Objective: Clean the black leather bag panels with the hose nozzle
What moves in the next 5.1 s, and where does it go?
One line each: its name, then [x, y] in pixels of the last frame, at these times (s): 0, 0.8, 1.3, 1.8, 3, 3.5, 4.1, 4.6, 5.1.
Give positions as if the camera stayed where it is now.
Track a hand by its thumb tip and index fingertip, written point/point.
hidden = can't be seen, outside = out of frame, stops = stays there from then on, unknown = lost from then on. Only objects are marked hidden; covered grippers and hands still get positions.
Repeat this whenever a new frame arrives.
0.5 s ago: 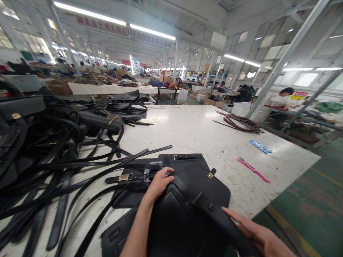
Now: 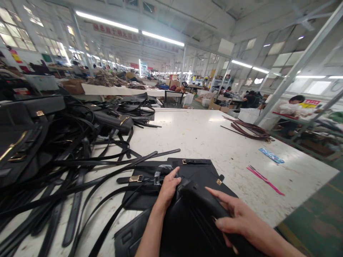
black hose nozzle: [210, 205] [208, 199] [212, 182] [214, 180] [212, 208] [214, 192] [214, 185] [206, 194] [241, 220]
black leather bag panel with gold hardware: [185, 223] [182, 220] [184, 218] [185, 219] [185, 224] [185, 227] [186, 226] [186, 237] outside
left hand: [182, 179]/[181, 167] [183, 180]/[185, 178] [183, 181]/[184, 179] [185, 180]/[186, 179] [185, 182]/[186, 172] [185, 184]/[187, 180] [185, 184]/[187, 181] [185, 185]/[189, 182] [161, 241]/[163, 223]
right hand: [216, 220]/[207, 187] [214, 218]/[206, 186] [210, 190]/[204, 166] [215, 183]/[209, 164] [217, 224]/[209, 189] [213, 198]/[209, 172] [209, 188]/[210, 165] [205, 201]/[204, 175] [251, 241]/[239, 199]

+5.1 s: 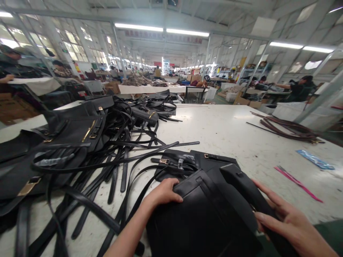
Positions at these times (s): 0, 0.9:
black hose nozzle: [251, 196] outside
black leather bag panel with gold hardware: [196, 218] [170, 204]
left hand: [182, 200]/[183, 190] [189, 242]/[202, 224]
right hand: [256, 208]/[252, 182] outside/[325, 243]

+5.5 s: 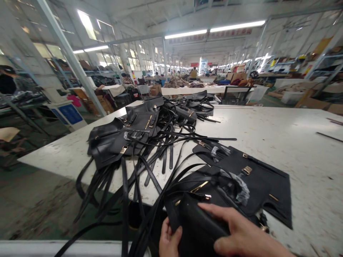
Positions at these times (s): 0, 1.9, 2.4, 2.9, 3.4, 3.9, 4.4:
black hose nozzle: [206, 223] hidden hidden [282, 241] [285, 223] hidden hidden
black leather bag panel with gold hardware: [203, 198] [208, 213] [209, 205] [209, 197] [209, 195] [228, 193] hidden
left hand: [181, 226]/[175, 216] outside unknown

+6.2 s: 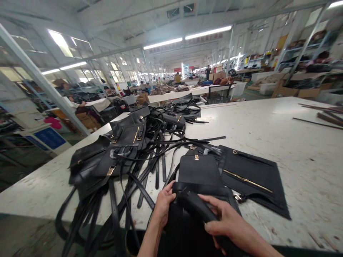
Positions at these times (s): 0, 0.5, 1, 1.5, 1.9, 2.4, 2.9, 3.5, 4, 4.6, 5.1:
black hose nozzle: [203, 211] [212, 201] [208, 211] [205, 201] [201, 198] [189, 195] [197, 208] [207, 199] [198, 208] [201, 198] [193, 195]
black leather bag panel with gold hardware: [190, 218] [194, 215] [192, 218] [190, 218] [191, 220] [192, 219] [197, 222] [197, 218] [201, 217] [199, 218] [196, 190]
left hand: [178, 193]/[175, 179] [181, 188]/[182, 184] [183, 188]/[184, 191] [178, 188]/[179, 192] [177, 191]/[180, 190] [173, 193]/[174, 186] [175, 194]/[175, 186] [177, 188]/[177, 188] [176, 193]/[176, 190] [175, 194]/[175, 195] [174, 200]/[172, 205]
right hand: [203, 217]/[195, 189] [214, 214]/[208, 184] [216, 231]/[203, 194] [210, 220]/[201, 187] [201, 210]/[196, 181] [191, 207]/[186, 180] [193, 213]/[186, 186] [207, 207]/[201, 181] [200, 220]/[189, 188] [205, 205]/[189, 181] [207, 211]/[187, 188]

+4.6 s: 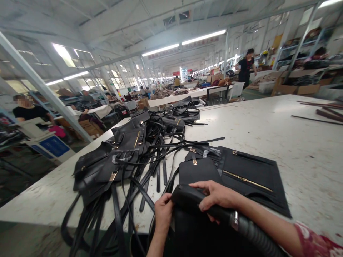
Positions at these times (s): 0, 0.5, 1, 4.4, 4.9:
black hose nozzle: [199, 201] [191, 197] hidden hidden hidden
black leather bag panel with gold hardware: [199, 221] [196, 193] [199, 193] hidden hidden
black leather bag panel with gold hardware: [248, 176] [248, 176] [248, 176] [261, 170] [252, 197]
left hand: [175, 198]/[175, 199] [174, 204]/[172, 209] [176, 201]/[169, 197] [224, 181]/[220, 169] [199, 189]/[204, 178]
right hand: [202, 207]/[188, 184] [204, 213]/[185, 191] unknown

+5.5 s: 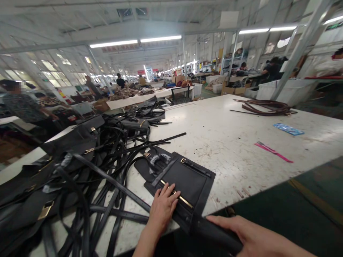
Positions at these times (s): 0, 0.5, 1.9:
black hose nozzle: [219, 234] [209, 231] [224, 180]
black leather bag panel with gold hardware: [180, 187] [178, 187] [172, 185]
left hand: [175, 200]/[181, 193] [174, 201]/[180, 193] [201, 191]/[194, 175]
right hand: outside/[204, 227] outside/[194, 218] [226, 186]/[213, 167]

